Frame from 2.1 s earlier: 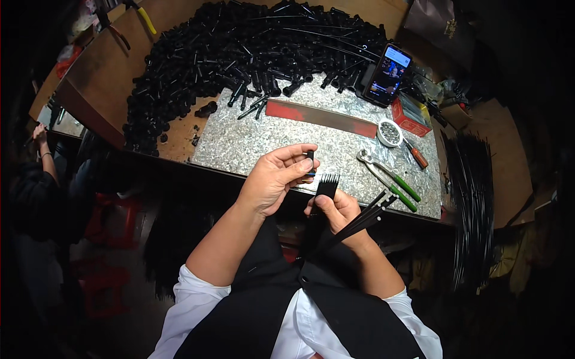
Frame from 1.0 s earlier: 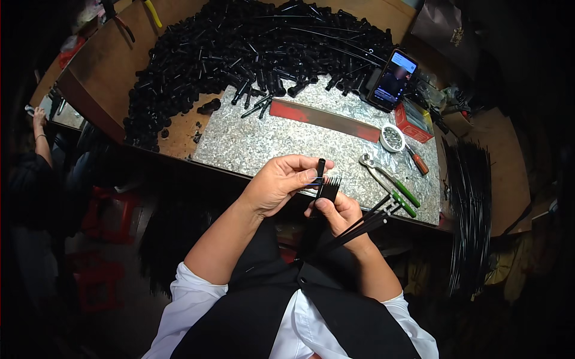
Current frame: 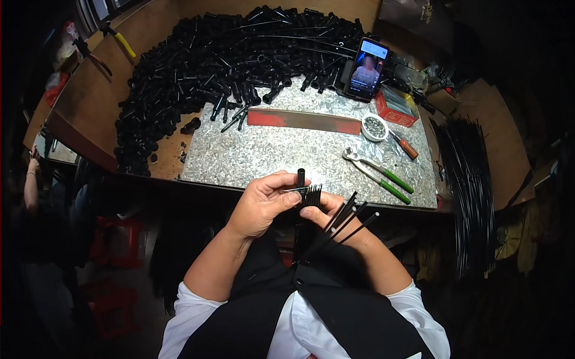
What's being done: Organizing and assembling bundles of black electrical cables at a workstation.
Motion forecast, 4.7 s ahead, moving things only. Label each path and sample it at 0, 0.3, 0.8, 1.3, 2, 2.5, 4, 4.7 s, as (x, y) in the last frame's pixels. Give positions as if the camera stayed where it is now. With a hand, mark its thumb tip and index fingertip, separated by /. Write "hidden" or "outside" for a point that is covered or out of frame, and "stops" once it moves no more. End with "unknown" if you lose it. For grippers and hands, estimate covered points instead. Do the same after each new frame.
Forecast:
bundle of black umbrella ribs: (308, 229) (308, 227) (305, 226) (305, 227) (300, 228) (296, 224) (288, 220) (300, 229)
small black plastic notch cap: (301, 180) (301, 179) (294, 178) (292, 180) (286, 175) (284, 176) (293, 175) (306, 176)
black plastic runner tube: (271, 95) (271, 95) (271, 95) (271, 95) (271, 95) (271, 95) (268, 95) (313, 117)
left hand: (300, 195)/(306, 178) (302, 198)/(306, 182) (288, 190)/(304, 183) (283, 187)/(303, 182) (277, 183)/(292, 173) (274, 182)/(293, 174) (283, 179)/(305, 175) (295, 184)/(315, 175)
right hand: (305, 209)/(304, 210) (304, 208)/(301, 207) (296, 209)/(305, 215) (299, 209)/(296, 212) (294, 202)/(296, 213) (292, 202)/(292, 210) (273, 99)/(267, 92) (311, 123)/(303, 117)

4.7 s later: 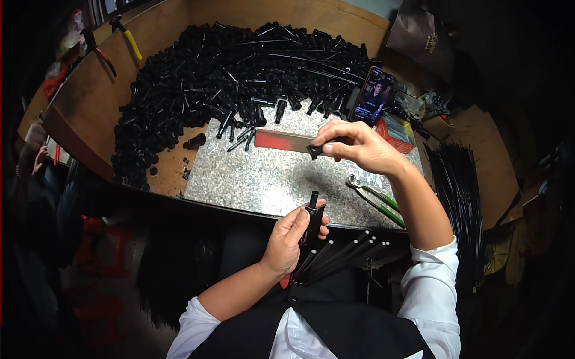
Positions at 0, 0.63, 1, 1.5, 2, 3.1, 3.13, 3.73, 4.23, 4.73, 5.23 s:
bundle of black umbrella ribs: (305, 253) (313, 261) (312, 262) (313, 264) (305, 259) (304, 252) (302, 252) (296, 238) (285, 247) stops
small black plastic notch cap: (313, 203) (327, 209) (323, 209) (324, 213) hidden hidden hidden hidden hidden hidden hidden
black plastic runner tube: (325, 146) (330, 184) (323, 188) (323, 192) (318, 189) (308, 189) (308, 189) (301, 189) (275, 193) (277, 192) (270, 192)
left hand: (303, 210)/(321, 202) (316, 214)/(335, 212) (315, 216)/(333, 217) (318, 218)/(335, 217) (303, 212)/(322, 211) (297, 210)/(318, 212) (296, 210)/(317, 210) (291, 217)/(309, 207) (275, 215)/(293, 201) (273, 216)/(295, 201) (279, 219)/(296, 205)
right hand: (322, 152)/(313, 144) (334, 191)/(327, 166) (320, 194)/(322, 171) (318, 199)/(325, 180) (317, 213)/(317, 180) (309, 222)/(314, 203) (308, 222)/(313, 202) (301, 224)/(302, 230) (295, 225)/(303, 239) (295, 227)/(294, 240) (293, 229)/(295, 239)

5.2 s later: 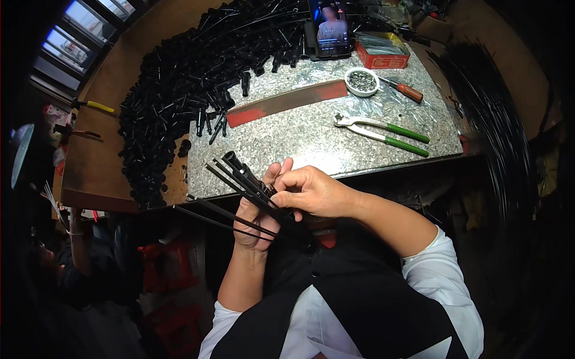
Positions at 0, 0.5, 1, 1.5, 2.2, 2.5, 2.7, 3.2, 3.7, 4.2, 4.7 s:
bundle of black umbrella ribs: (274, 215) (233, 198) (209, 193) (208, 195) (206, 203) (206, 206) (205, 211) (191, 199) (193, 201) (195, 201) (213, 204)
black plastic runner tube: (241, 171) (226, 160) (215, 164) (212, 166) (206, 177) (207, 184) (206, 190) (186, 184) (188, 190) (194, 194) (216, 200)
left hand: (255, 194)/(277, 171) (222, 187)/(236, 172) (226, 191)/(221, 179) (222, 191)/(216, 179) (224, 197)/(221, 185) (222, 205)/(220, 189) (220, 211)/(219, 192) (220, 195)/(182, 182) (216, 195)/(204, 189) (222, 197)/(209, 189) (248, 198)/(230, 188)
right hand: (272, 200)/(282, 208) (246, 194)/(265, 194) (239, 196)/(254, 195) (240, 198)/(260, 197) (236, 208)/(258, 203) (237, 216)/(255, 212) (234, 217)/(253, 214) (212, 198)/(230, 193) (225, 201)/(236, 199) (229, 202)/(240, 198) (304, 187)/(304, 168)

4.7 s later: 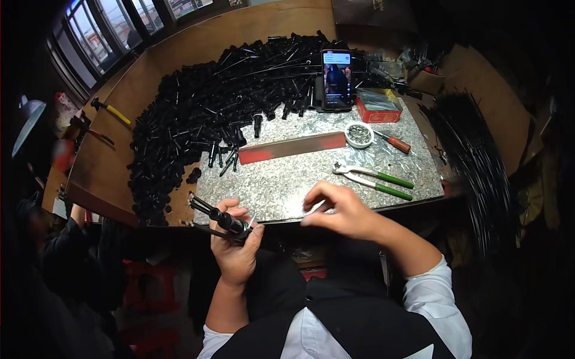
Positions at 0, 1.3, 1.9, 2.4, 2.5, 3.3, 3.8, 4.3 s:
bundle of black umbrella ribs: (226, 226) (238, 232) (240, 234) (252, 235) (245, 229) (242, 225) (243, 223) (248, 223)
black plastic runner tube: (230, 223) (230, 223) (240, 226) (254, 230) (247, 225) (244, 219) (246, 215) (251, 214)
green-handled pincers: (372, 180) (329, 202) (307, 218) (315, 257) (311, 249) (306, 238) (307, 234) (315, 224)
left hand: (258, 226)/(244, 214) (270, 230)/(254, 229) (279, 253)/(260, 215) (276, 262)/(283, 231) (278, 250)/(277, 224) (267, 252)/(270, 224) (267, 247)/(267, 209) (276, 245)/(276, 223)
right hand: (306, 221)/(308, 205) (349, 215)/(366, 208) (324, 217)/(333, 204) (335, 291)/(326, 271) (328, 273)/(324, 246) (333, 246)/(336, 240) (340, 242)/(341, 240) (337, 236)/(332, 199)

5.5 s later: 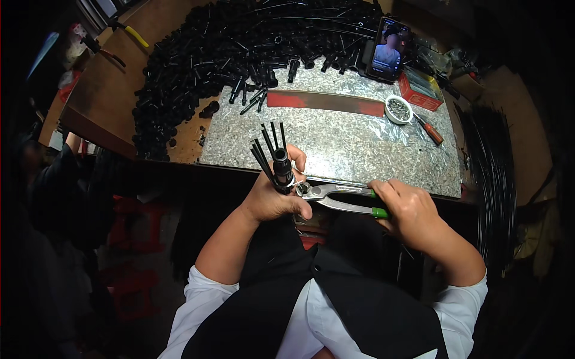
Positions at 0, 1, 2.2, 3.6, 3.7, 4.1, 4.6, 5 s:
bundle of black umbrella ribs: (276, 177) (255, 164) (292, 189) (277, 164) (277, 164) (279, 165) (295, 206) (281, 186)
black plastic runner tube: (283, 169) (260, 161) (298, 189) (285, 157) (285, 157) (287, 156) (309, 206) (290, 183)
green-handled pincers: (343, 197) (364, 164) (318, 174) (351, 176) (351, 175) (351, 178) (353, 238) (348, 207)
left hand: (307, 217)/(295, 161) (260, 188)/(278, 170) (318, 200)/(319, 188) (321, 194)/(294, 177) (323, 193)/(292, 177) (320, 194)/(294, 179) (308, 240)/(326, 203) (307, 223)/(317, 187)
right hand: (378, 217)/(375, 187) (368, 201)/(384, 183) (325, 195)/(331, 167) (391, 168)/(399, 177) (392, 167)/(400, 176) (390, 173)/(402, 181) (377, 274)/(373, 264) (380, 228)/(382, 211)

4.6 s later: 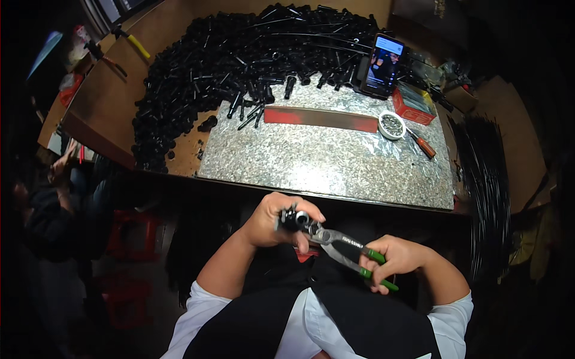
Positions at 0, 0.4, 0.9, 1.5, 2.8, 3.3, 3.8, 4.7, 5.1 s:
bundle of black umbrella ribs: (289, 221) (276, 202) (283, 194) (295, 201) (269, 195) (276, 200) (274, 198) (264, 196) (264, 192)
black plastic runner tube: (303, 221) (284, 199) (291, 189) (306, 200) (278, 190) (285, 201) (283, 198) (273, 195) (271, 192)
green-handled pincers: (346, 250) (340, 222) (340, 218) (351, 216) (381, 149) (368, 118) (369, 110) (297, 215) (296, 212)
left hand: (302, 253)/(319, 218) (301, 238)/(311, 202) (302, 237)/(314, 194) (322, 242)/(323, 202) (314, 217)/(295, 175) (317, 233)/(306, 181) (316, 230)/(305, 180) (312, 231)/(294, 176) (309, 234)/(295, 176)
right hand: (369, 285)/(365, 275) (372, 241)/(374, 224) (372, 239)/(373, 225) (379, 232)/(360, 204) (399, 162)/(398, 160) (392, 128)/(390, 126) (394, 124)/(394, 120) (302, 218)/(300, 207) (299, 219)/(298, 207)

